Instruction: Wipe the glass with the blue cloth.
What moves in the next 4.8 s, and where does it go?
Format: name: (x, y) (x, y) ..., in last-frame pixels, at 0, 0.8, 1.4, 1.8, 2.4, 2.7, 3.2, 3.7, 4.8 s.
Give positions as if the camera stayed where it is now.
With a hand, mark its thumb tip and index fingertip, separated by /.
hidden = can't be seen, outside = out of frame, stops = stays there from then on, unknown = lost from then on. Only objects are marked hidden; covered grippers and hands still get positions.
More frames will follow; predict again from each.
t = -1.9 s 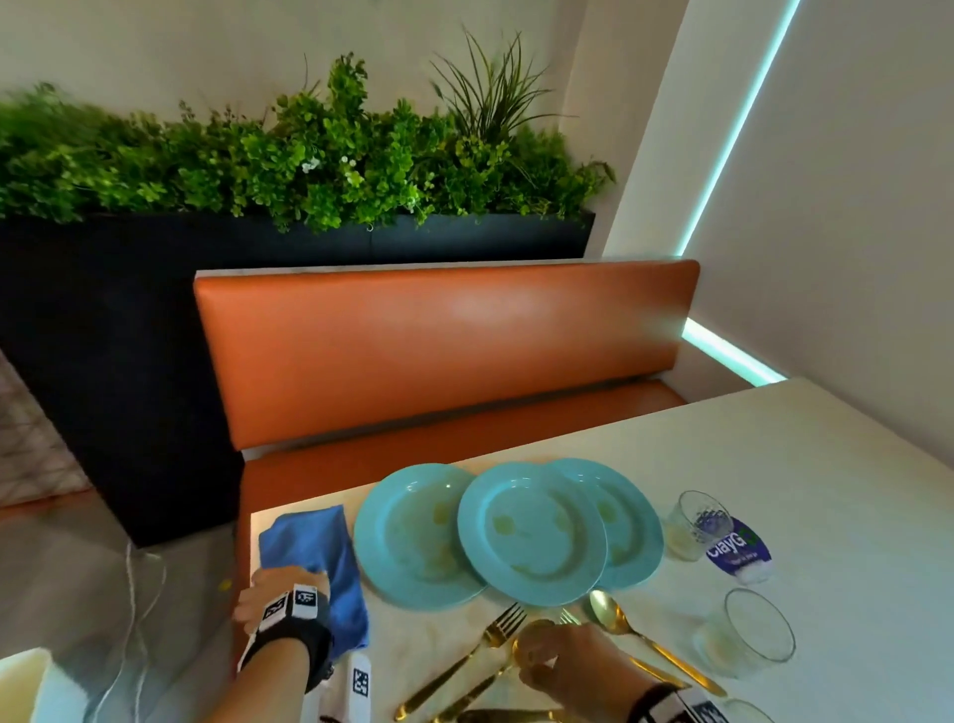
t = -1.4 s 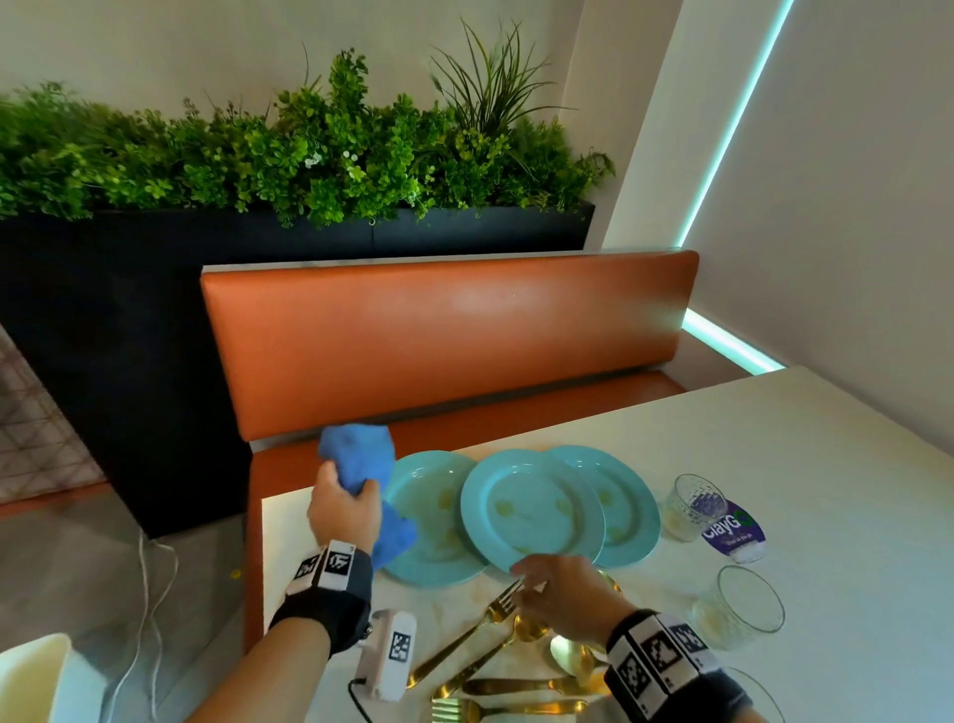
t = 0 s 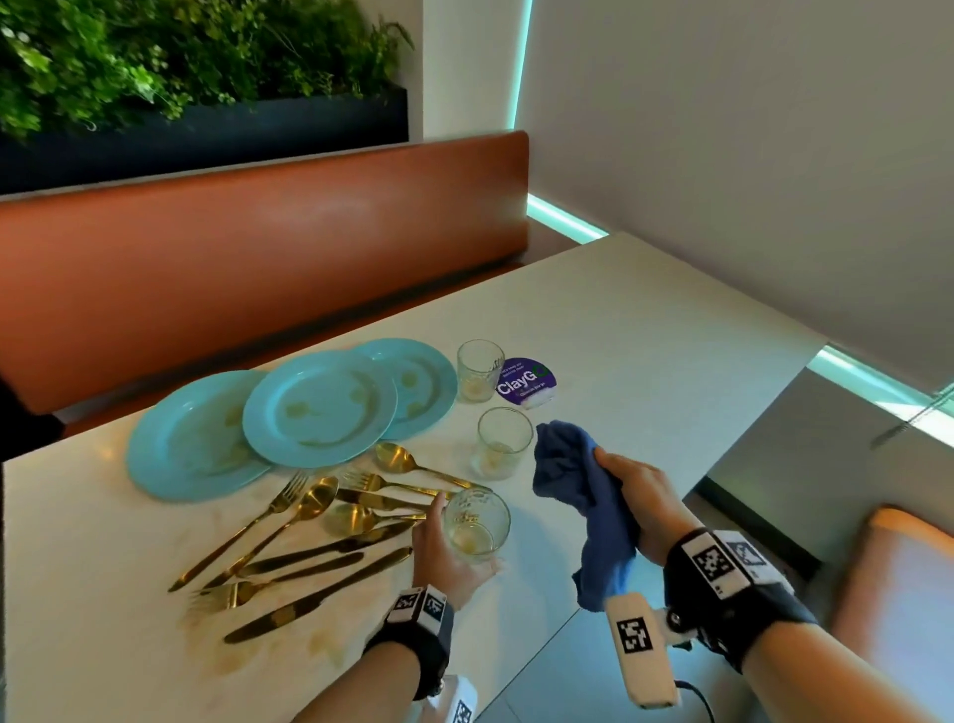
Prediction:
blue cloth: (590, 504) (512, 606) (499, 572) (478, 567) (453, 560) (348, 639) (294, 627) (275, 522) (303, 507)
clear drinking glass: (475, 525) (510, 516) (424, 559) (404, 563) (384, 547) (370, 540) (328, 537) (101, 544) (69, 501)
left hand: (506, 567)/(445, 493) (516, 539)/(521, 465) (426, 595)/(445, 510) (403, 610)/(424, 516) (373, 589)/(399, 501) (366, 577)/(378, 497) (324, 573)/(330, 500) (150, 571)/(99, 517) (140, 482)/(8, 476)
right hand: (594, 453)/(578, 474) (502, 524)/(496, 521) (420, 492)/(444, 552) unknown

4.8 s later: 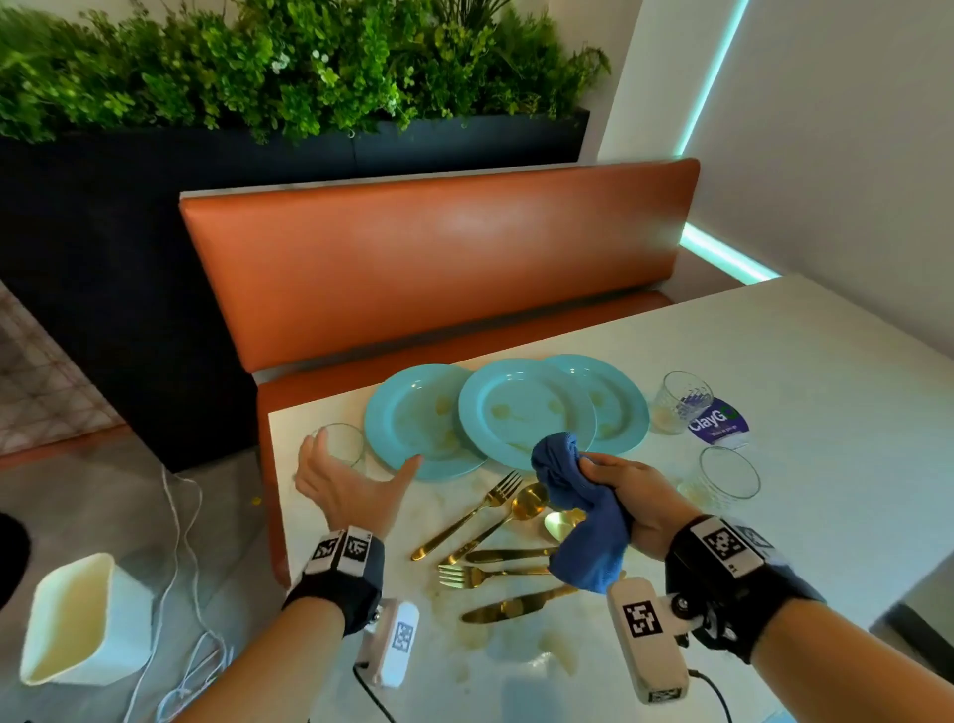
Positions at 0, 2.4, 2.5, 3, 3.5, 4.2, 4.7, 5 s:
blue cloth: (586, 514) (745, 568) (690, 678) (603, 625) (633, 643) (534, 531) (522, 541) (535, 540)
clear drinking glass: (721, 479) (653, 568) (638, 562) (605, 557) (571, 545) (380, 532) (354, 522) (359, 512)
left hand: (424, 457)/(326, 431) (649, 612)/(678, 522) (638, 608)/(655, 515) (594, 598)/(623, 514) (573, 586)/(587, 491) (416, 573)/(368, 508) (406, 545)/(344, 503) (412, 539)/(353, 504)
right hand: (576, 458)/(559, 459) (642, 592)/(623, 601) (630, 566)/(627, 583) (592, 571)/(579, 567) (567, 554)/(570, 569) (505, 475)/(497, 482) (497, 497)/(492, 507) (509, 493)/(501, 502)

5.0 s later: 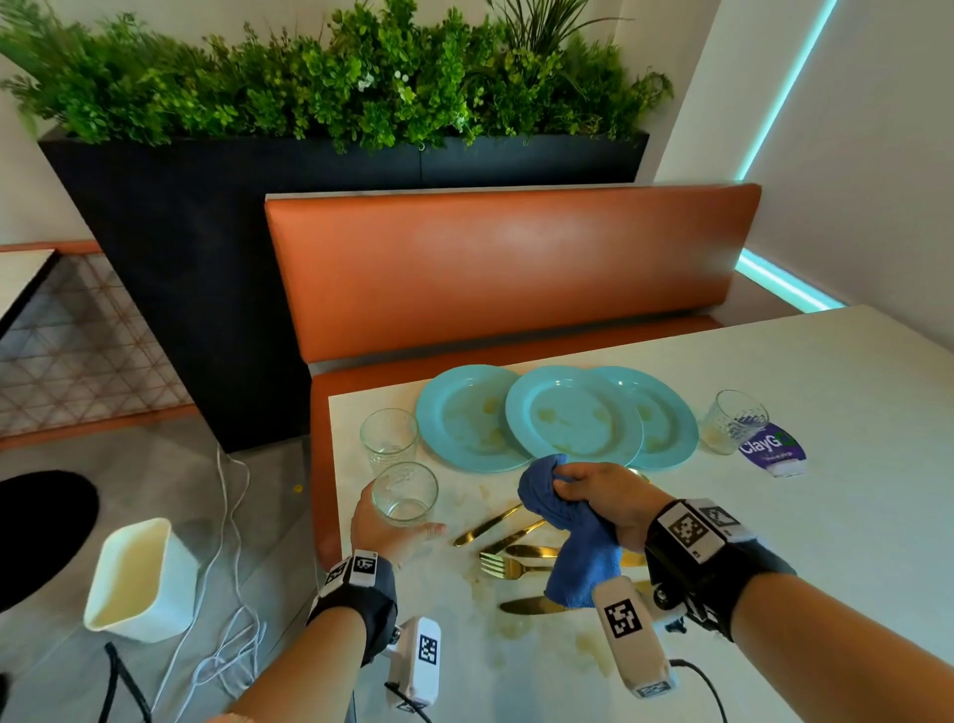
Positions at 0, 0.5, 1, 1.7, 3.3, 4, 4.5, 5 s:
blue cloth: (577, 532) (616, 525) (754, 489) (852, 451) hidden (622, 681) (681, 562) (654, 656)
clear drinking glass: (732, 422) (732, 422) (732, 422) (730, 418) (663, 570) (596, 575) (584, 568) (583, 574)
left hand: (454, 524)/(398, 488) (477, 499)/(362, 443) (686, 430)/(628, 373) (758, 446)/(702, 398) (654, 611)/(685, 521) (590, 606)/(619, 528) (590, 621)/(604, 523) (587, 622)/(606, 529)
right hand: (554, 485)/(546, 492) (595, 479)/(589, 488) (728, 446)/(726, 447) (824, 416)/(822, 414) unknown

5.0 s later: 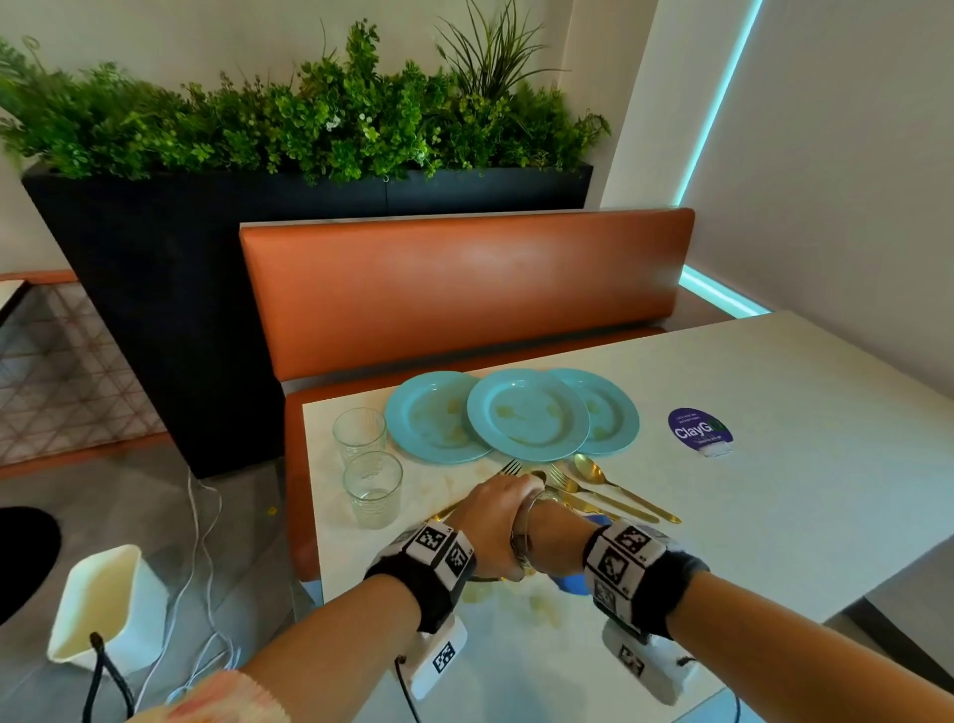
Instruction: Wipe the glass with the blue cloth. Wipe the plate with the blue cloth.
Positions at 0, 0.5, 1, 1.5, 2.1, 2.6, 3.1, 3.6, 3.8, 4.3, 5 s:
blue cloth: (578, 578) (551, 586) (548, 583) (519, 509) (510, 541) (529, 546) (594, 497) (691, 458) (688, 442) (688, 427) (676, 420)
clear drinking glass: (528, 529) (515, 524) (506, 523) (441, 513) (382, 560) (386, 520) stops
turquoise plate: (528, 414) (528, 414) (528, 414) (528, 414) (528, 414) (528, 414) (528, 414) (530, 411) (529, 410) (556, 406) (637, 412)
left hand: (532, 569)/(546, 491) (528, 555)/(530, 489) (523, 555)/(519, 489) (454, 550)/(431, 478) (417, 602)/(380, 535) (438, 579)/(358, 524) (509, 437)/(494, 414) (514, 428)/(515, 438) (503, 431)/(509, 438) (515, 387)/(512, 396) (566, 359)/(573, 369)
right hand: (523, 529)/(521, 523) (507, 521)/(489, 530) (495, 516)/(490, 507) (493, 457)/(482, 465) (479, 498)/(470, 507) (500, 505)/(497, 514) (572, 455)/(566, 466) (663, 427)/(657, 427) (660, 415)/(655, 415) (656, 399)/(648, 392) (661, 437)/(660, 403)

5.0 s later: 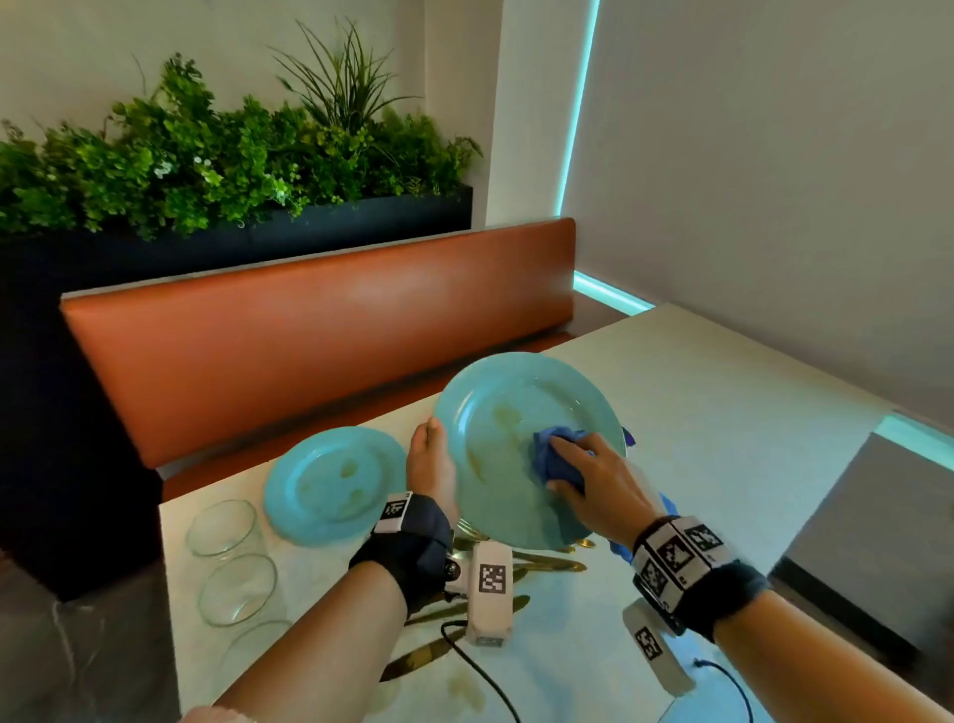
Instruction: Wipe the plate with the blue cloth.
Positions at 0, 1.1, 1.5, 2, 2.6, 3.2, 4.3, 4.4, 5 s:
blue cloth: (560, 456) (600, 411) (604, 416) (603, 412) (588, 442) (580, 461) (557, 436) (547, 476) (553, 419)
turquoise plate: (528, 449) (555, 432) (559, 430) (570, 440) (583, 458) (580, 474) (589, 481) (588, 474) (604, 460)
left hand: (439, 412)/(452, 417) (462, 386)/(480, 393) (472, 381)/(487, 388) (484, 383)/(503, 394) (501, 390)/(517, 399) (505, 396)/(518, 419) (518, 397)/(523, 403) (515, 395)/(527, 412) (524, 387)/(540, 408)
right hand: (548, 478)/(544, 440) (595, 428)/(584, 401) (607, 431)/(591, 409) (604, 430)/(589, 409) (590, 464)/(569, 437) (590, 474)/(559, 458) (567, 467)/(546, 434) (568, 511)/(539, 490) (553, 448)/(534, 414)

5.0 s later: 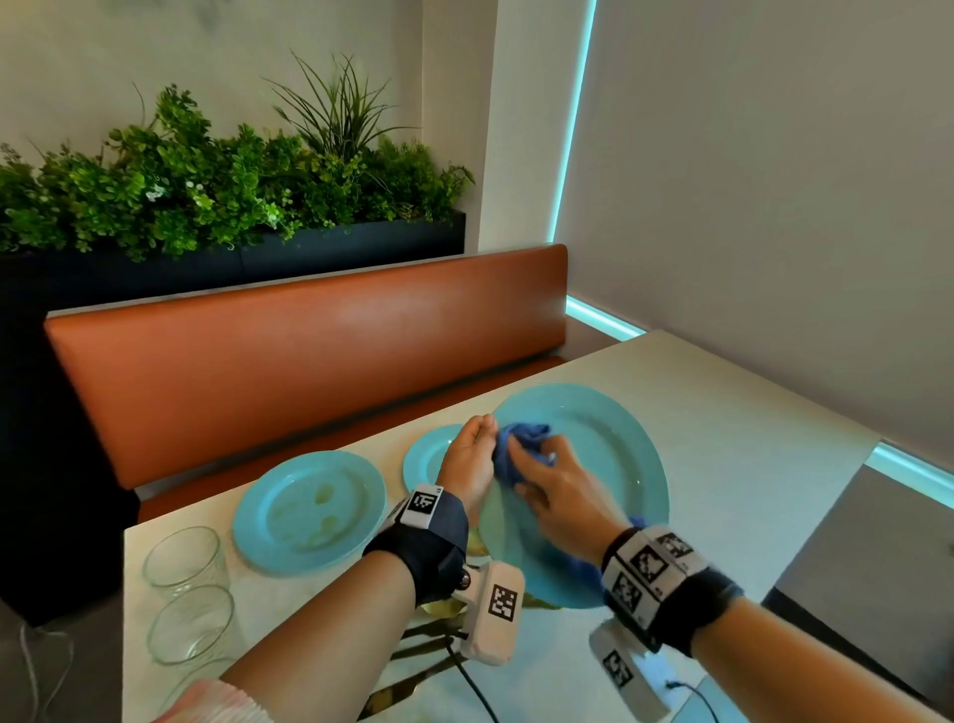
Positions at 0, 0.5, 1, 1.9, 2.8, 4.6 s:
blue cloth: (520, 450) (597, 422) (496, 539) (528, 563) (668, 509) (617, 494)
turquoise plate: (572, 493) (555, 502) (555, 515) (584, 584) (652, 616) (626, 570)
left hand: (493, 417)/(508, 438) (471, 427)/(493, 443) (463, 444)/(460, 442) (508, 487)/(526, 509) (588, 528)/(586, 540) (437, 492)/(446, 491)
right hand: (518, 481)/(502, 444) (597, 455)/(587, 411) (513, 577)/(477, 551) (540, 605)/(505, 581) (675, 520)/(653, 487) (624, 500)/(618, 484)

